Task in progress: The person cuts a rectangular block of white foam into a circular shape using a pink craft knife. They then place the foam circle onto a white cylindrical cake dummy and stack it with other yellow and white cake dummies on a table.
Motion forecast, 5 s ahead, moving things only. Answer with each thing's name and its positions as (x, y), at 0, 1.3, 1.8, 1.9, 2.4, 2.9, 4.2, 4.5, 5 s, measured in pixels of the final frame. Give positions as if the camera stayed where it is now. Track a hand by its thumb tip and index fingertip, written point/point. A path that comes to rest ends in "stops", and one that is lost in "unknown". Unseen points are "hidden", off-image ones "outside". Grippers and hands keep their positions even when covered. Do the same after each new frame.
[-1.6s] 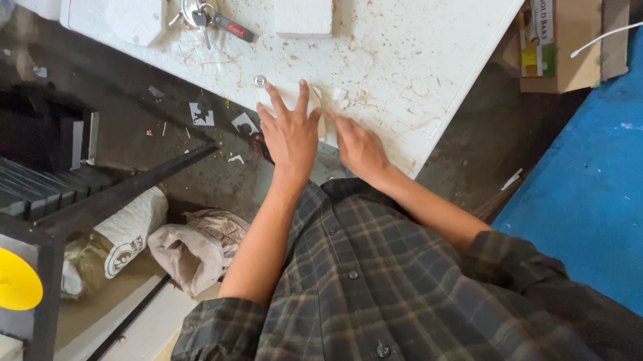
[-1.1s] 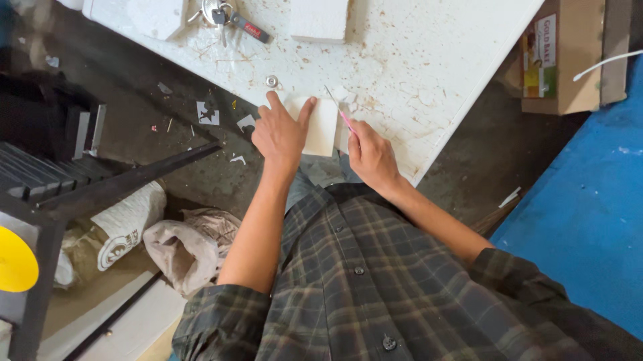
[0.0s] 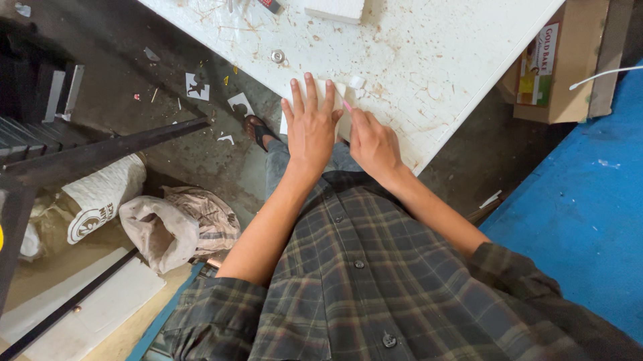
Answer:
white foam block cut into a disc: (309, 112) (311, 112) (313, 110) (323, 111) (325, 113) (325, 113) (323, 118) (327, 129) (320, 106)
pink craft knife: (347, 105) (350, 108) (359, 117) (362, 117) (347, 108) (342, 104) (358, 122) (369, 111) (357, 102)
left hand: (339, 112)/(328, 81) (337, 121)/(331, 86) (337, 121)/(330, 85) (337, 120)/(326, 84) (334, 107)/(310, 82) (332, 107)/(313, 80) (334, 109)/(311, 83) (321, 113)/(297, 105) (319, 106)/(301, 83)
right hand: (353, 123)/(353, 113) (358, 125)/(356, 113) (367, 134)/(365, 125) (370, 132)/(370, 122) (357, 124)/(355, 114) (353, 123)/(351, 110) (367, 136)/(365, 127) (374, 125)/(375, 115) (365, 118)/(366, 108)

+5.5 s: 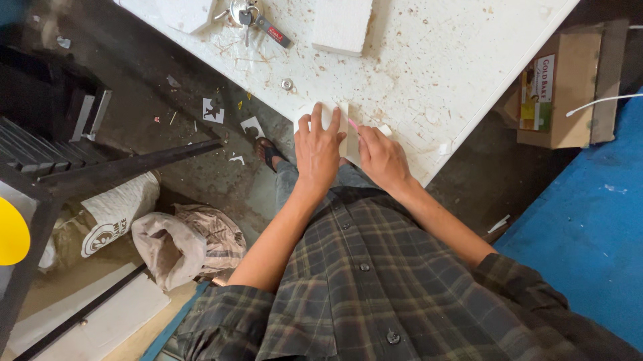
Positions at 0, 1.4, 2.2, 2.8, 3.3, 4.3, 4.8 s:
pink craft knife: (352, 122) (366, 137) (358, 120) (359, 118) (362, 124) (357, 131) (380, 144)
left hand: (343, 138)/(336, 110) (343, 138)/(339, 111) (343, 139)/(339, 111) (344, 138)/(341, 110) (345, 137)/(338, 111) (344, 133)/(339, 108) (339, 124)/(321, 99)
right hand: (362, 139)/(361, 130) (373, 150)/(372, 143) (368, 130)/(365, 122) (370, 131)/(366, 122) (371, 138)/(371, 130) (365, 148)/(360, 133) (382, 153)/(384, 148)

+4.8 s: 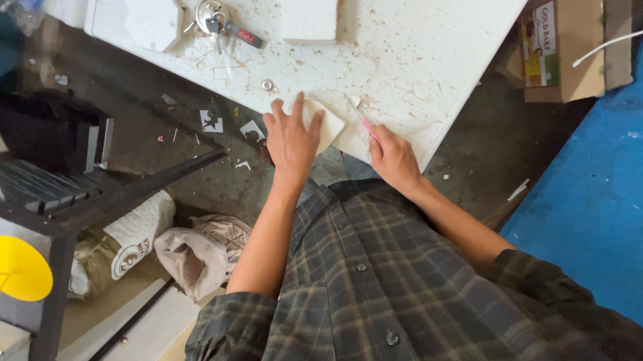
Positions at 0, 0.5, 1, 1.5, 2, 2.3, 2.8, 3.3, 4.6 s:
pink craft knife: (367, 126) (338, 121) (335, 119) (336, 117) (337, 118) (349, 125) (358, 120) (337, 111) (359, 121)
left hand: (320, 113)/(298, 91) (326, 126)/(306, 103) (329, 133)/(316, 107) (330, 134)/(318, 108) (332, 134)/(320, 108) stops
right hand: (369, 135)/(371, 130) (348, 135)/(348, 129) (344, 131)/(342, 124) (347, 129)/(345, 123) (348, 130)/(346, 124) (360, 140)/(357, 134) (368, 133)/(363, 123) (352, 125)/(347, 115) (371, 132)/(367, 123)

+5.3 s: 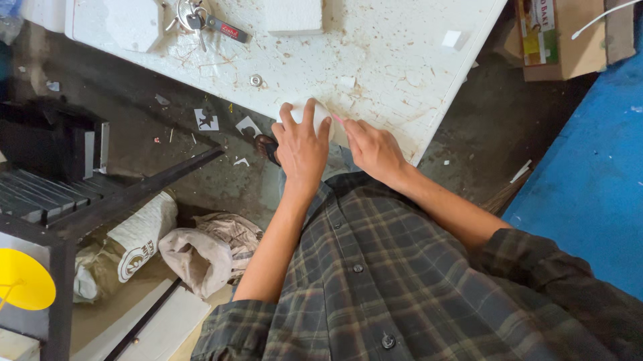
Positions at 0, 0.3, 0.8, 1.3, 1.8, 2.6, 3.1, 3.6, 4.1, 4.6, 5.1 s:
white foam block cut into a disc: (304, 120) (305, 122) (306, 120) (302, 123) (227, 144) outside outside outside outside outside outside
pink craft knife: (338, 118) (335, 115) (349, 128) (361, 114) (326, 95) hidden hidden hidden hidden hidden hidden
left hand: (328, 120)/(311, 99) (329, 121)/(311, 100) (329, 121)/(313, 99) (302, 121)/(279, 123) (212, 155)/(208, 145) outside outside outside outside outside outside
right hand: (347, 130)/(342, 119) (347, 130)/(336, 113) (359, 141)/(347, 123) (368, 127)/(370, 117) (312, 119)/(312, 79) outside outside outside outside outside outside

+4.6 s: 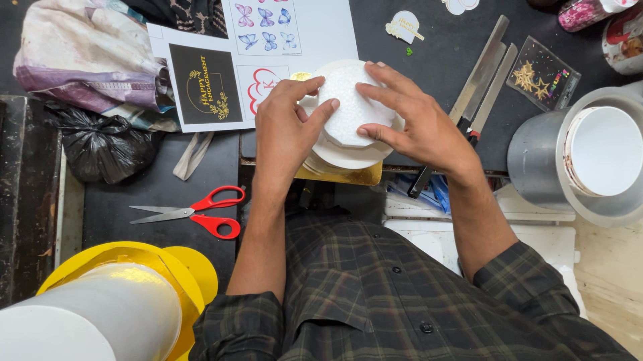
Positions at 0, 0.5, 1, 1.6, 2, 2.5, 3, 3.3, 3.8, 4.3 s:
white foam block cut into a disc: (355, 107) (353, 106) (350, 105) (339, 110) (336, 112) (334, 113) (334, 112) (338, 111) (335, 109) (345, 110)
left hand: (334, 107)/(321, 81) (335, 104)/(321, 82) (335, 104)/(319, 81) (309, 113)/(300, 92) (266, 115)/(260, 106) (251, 115)/(247, 110) (248, 114)/(242, 110) (248, 117)/(243, 113) (248, 133)/(243, 129) (251, 136)/(247, 132)
right hand: (359, 137)/(357, 91) (358, 136)/(355, 92) (357, 133)/(353, 91) (313, 85)/(313, 50) (309, 89)/(311, 52) (310, 90)/(307, 55) (310, 93)/(304, 58) (310, 92)/(303, 57) (297, 86)/(299, 45) (298, 91)/(300, 46)

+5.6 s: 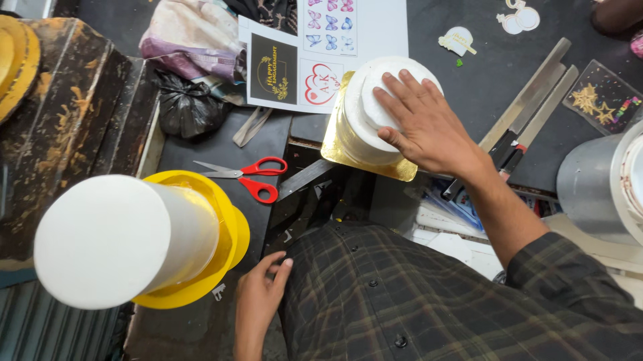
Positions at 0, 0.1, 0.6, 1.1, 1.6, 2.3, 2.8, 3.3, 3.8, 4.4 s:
tall white cake dummy on yellow stand: (136, 241) (136, 241) (136, 241) (152, 231) (164, 195) outside outside outside outside outside
left hand: (290, 261)/(282, 253) (280, 270)/(271, 262) (132, 311)/(162, 291) (98, 293)/(122, 254) (106, 251)/(122, 213) outside outside outside outside outside
right hand: (380, 132)/(377, 90) (377, 134)/(377, 91) (314, 128)/(298, 128) (194, 160)/(181, 177) (224, 123)/(209, 139) outside outside outside outside outside

